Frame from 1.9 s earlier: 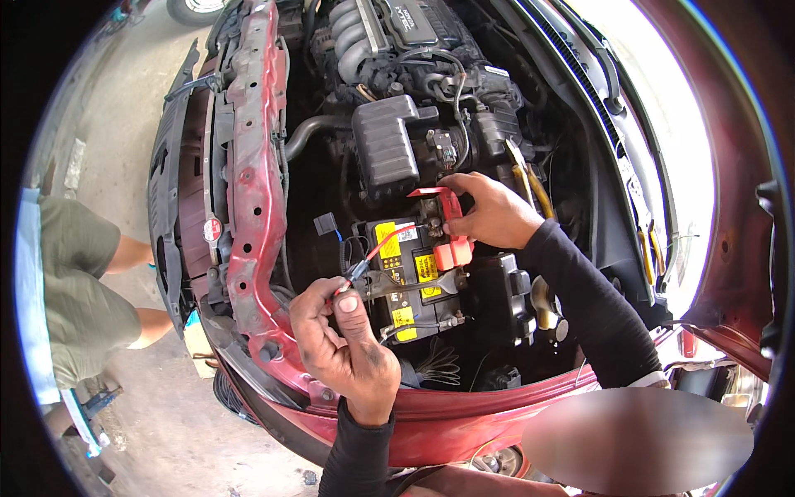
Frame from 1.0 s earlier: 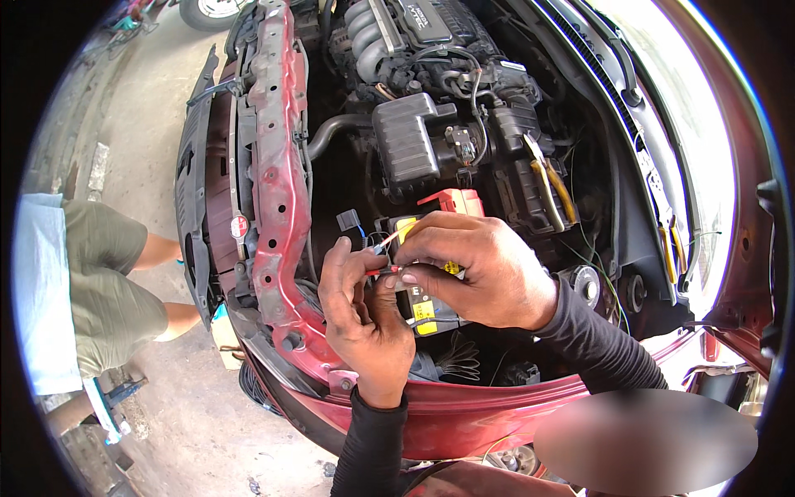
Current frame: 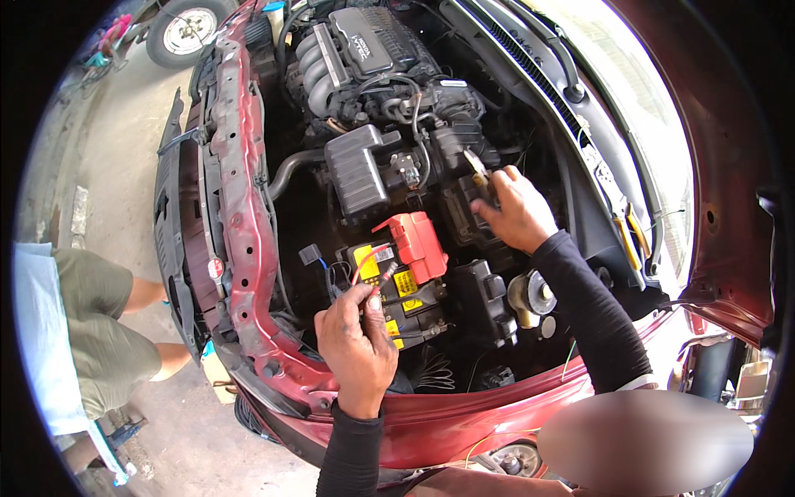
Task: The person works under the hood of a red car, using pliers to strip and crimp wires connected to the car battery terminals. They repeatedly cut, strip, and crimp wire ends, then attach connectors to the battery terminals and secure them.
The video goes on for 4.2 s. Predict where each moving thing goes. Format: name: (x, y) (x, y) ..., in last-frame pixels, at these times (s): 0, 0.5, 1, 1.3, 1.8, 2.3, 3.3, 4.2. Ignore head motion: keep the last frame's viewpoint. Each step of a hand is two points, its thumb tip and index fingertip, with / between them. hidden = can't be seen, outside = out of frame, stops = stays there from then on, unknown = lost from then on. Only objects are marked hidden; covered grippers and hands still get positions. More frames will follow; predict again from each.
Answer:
yellow-handled long-nose pliers: (482, 178) (454, 325) (457, 335) (453, 328) (470, 336) (476, 322) (468, 327) (466, 312)
red wire lead: (360, 267) (388, 282) (394, 288) (381, 279) (373, 295) (382, 277) (384, 280) (383, 264)
left hand: (372, 300)/(369, 291) (398, 304)/(392, 295) (421, 313)/(416, 302) (414, 315)/(411, 304) (434, 315)/(436, 308) (443, 303)/(443, 303) (450, 315)/(424, 320) (443, 292)/(417, 301)
right hand: (476, 201)/(493, 186) (455, 356)/(472, 341) (448, 365)/(466, 353) (451, 353)/(467, 333) (461, 369)/(482, 361) (469, 345)/(484, 331) (461, 355)/(466, 349) (455, 340)/(466, 338)

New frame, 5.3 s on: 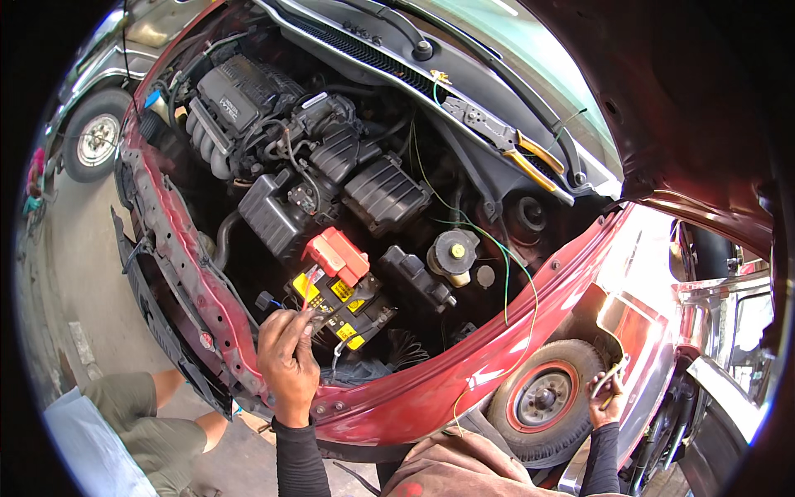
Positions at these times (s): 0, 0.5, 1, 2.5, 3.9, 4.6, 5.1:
yellow-handled long-nose pliers: (609, 379) (602, 377) (585, 382) (534, 385) (514, 449) (495, 494) (511, 460)
red wire lead: (306, 296) (291, 319) (298, 338) stops
left hand: (310, 326)/(309, 314) (314, 359)/(314, 344) (300, 364)/(299, 338) outside outside (300, 475)/(299, 466) (438, 401)/(437, 392)
right hand: (618, 374)/(611, 376) (611, 376)/(601, 378) (596, 383)/(587, 388) (537, 382)/(535, 380) (509, 455)/(517, 455) outside (503, 467)/(507, 470)

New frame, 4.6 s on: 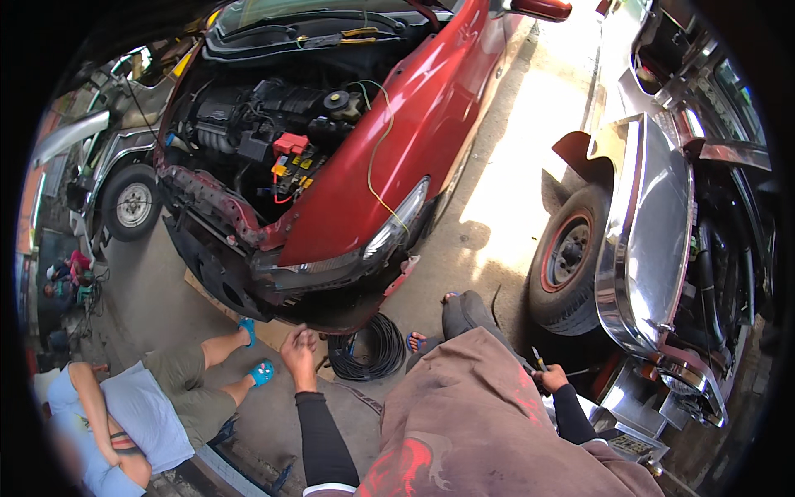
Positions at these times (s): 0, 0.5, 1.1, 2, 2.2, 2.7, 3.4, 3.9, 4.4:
yellow-handled long-nose pliers: (540, 365) (543, 315) (558, 239) (556, 269) (556, 264) (515, 172) (303, 103) (295, 101) (295, 101)
short green-yellow wire: (299, 43) (299, 43) (299, 43) hidden hidden (257, 66) (344, 213) (345, 224) (343, 223)
left hand: (303, 333)/(304, 326) (364, 194)/(366, 191) (336, 47)/(330, 46) (329, 19)/(333, 14) (301, 28)/(304, 17) (217, 67)/(222, 54) (292, 208)/(300, 213) (295, 214)/(301, 214) (291, 220)/(303, 217)
right hand: (532, 374)/(538, 380) (537, 326)/(545, 331) (556, 250)/(563, 255) (547, 278)/(549, 282) (549, 275)/(556, 282) (512, 183)/(528, 192) (309, 114)/(313, 104) (341, 43)/(343, 36) (327, 81)/(326, 74)

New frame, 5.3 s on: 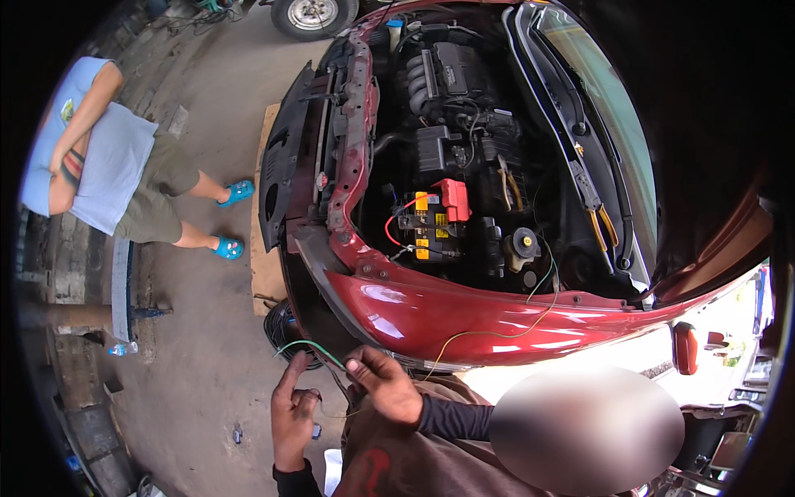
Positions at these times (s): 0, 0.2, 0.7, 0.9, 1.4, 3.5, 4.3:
yellow-handled wire stripper/crimper: (593, 205) (593, 205) (593, 205) (589, 205) (537, 251) (585, 315) (592, 219)
short green-yellow wire: (317, 348) (312, 359) (374, 405) (371, 416) (401, 395) (530, 367) hidden
left hand: (313, 390)/(306, 356) (305, 363)/(304, 332) (346, 357)/(356, 349) (354, 362)/(366, 366) (388, 346)/(391, 336) (535, 401)/(531, 399) (368, 397)/(378, 396)
right hand: (347, 363)/(344, 368) (343, 370)/(340, 373) (572, 219)/(585, 213) (585, 220)/(596, 213) (526, 287)/(536, 280) (582, 331)/(590, 332) (590, 159)/(587, 154)

